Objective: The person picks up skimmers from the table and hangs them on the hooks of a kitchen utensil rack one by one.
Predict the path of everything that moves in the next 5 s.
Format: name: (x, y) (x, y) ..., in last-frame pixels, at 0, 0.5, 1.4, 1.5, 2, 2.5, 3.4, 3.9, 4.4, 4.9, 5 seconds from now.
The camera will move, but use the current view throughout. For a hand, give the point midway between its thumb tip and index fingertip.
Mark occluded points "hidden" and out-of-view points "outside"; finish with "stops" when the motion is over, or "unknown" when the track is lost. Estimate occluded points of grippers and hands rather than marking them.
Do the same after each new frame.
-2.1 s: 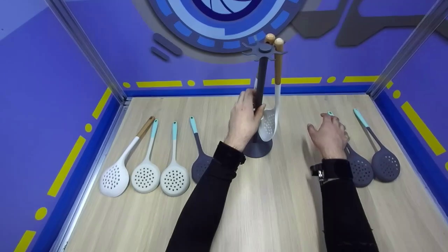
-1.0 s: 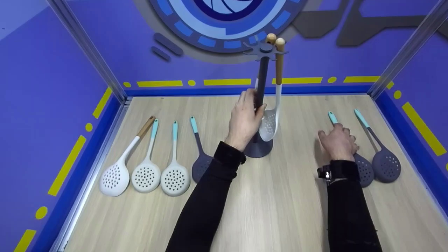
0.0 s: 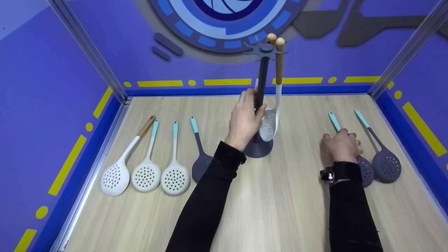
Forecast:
dark gray skimmer with turquoise handle: (350, 148) (350, 149) (345, 146) (345, 145) (343, 142) (342, 136) (340, 126) (340, 123) (338, 120) stops
right hand: (336, 136) (338, 137) (337, 136) (337, 135) (337, 133) (336, 128) (336, 120) (337, 117) (336, 113) (336, 111) (335, 110)

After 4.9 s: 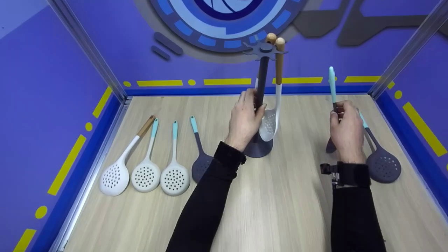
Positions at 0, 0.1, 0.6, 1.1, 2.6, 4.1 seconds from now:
dark gray skimmer with turquoise handle: (337, 118) (337, 117) (334, 113) (331, 110) (319, 104) (305, 105)
right hand: (336, 111) (336, 110) (334, 106) (330, 103) (316, 98) (302, 100)

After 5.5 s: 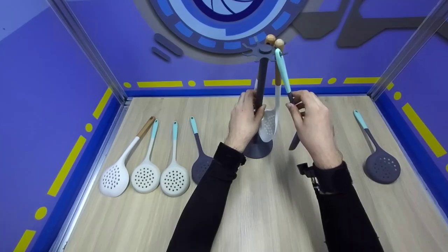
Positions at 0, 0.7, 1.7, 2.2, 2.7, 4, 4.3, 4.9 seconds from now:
dark gray skimmer with turquoise handle: (294, 107) (290, 109) (281, 108) stops
right hand: (291, 103) (287, 105) (280, 108) (279, 109) (279, 108) (291, 107) (294, 107) (300, 107)

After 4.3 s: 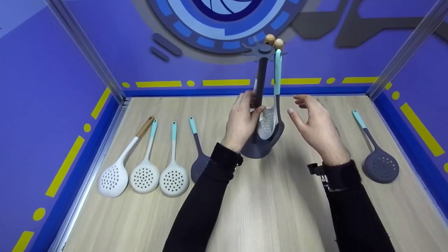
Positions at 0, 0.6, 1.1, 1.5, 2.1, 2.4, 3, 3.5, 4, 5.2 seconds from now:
right hand: (294, 106) (299, 107) (306, 108) (313, 109) (319, 111) (323, 112) (333, 115) (340, 117) (346, 120) (360, 130)

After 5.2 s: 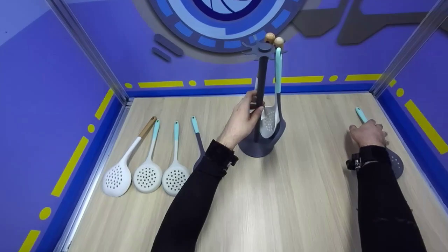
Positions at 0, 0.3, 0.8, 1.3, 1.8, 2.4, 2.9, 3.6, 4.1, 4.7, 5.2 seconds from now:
dark gray skimmer with turquoise handle: (379, 142) (379, 142) (379, 142) (376, 142) (374, 139) (371, 135) (371, 127) (369, 118) (366, 114) (361, 111) (356, 108)
right hand: (364, 128) (365, 130) (366, 133) (366, 133) (364, 133) (361, 126) (360, 117) (360, 110) (359, 105) (357, 101) (354, 99)

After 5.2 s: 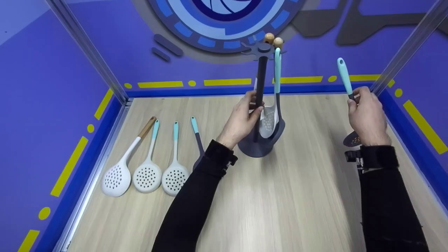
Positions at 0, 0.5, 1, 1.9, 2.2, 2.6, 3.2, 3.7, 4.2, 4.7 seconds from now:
dark gray skimmer with turquoise handle: (355, 109) (351, 107) (347, 106) (341, 106) (338, 107) (334, 108) (325, 112) (317, 116) (307, 118) (297, 119)
right hand: (353, 99) (351, 97) (346, 97) (340, 99) (337, 100) (333, 103) (325, 107) (317, 111) (306, 114) (296, 113)

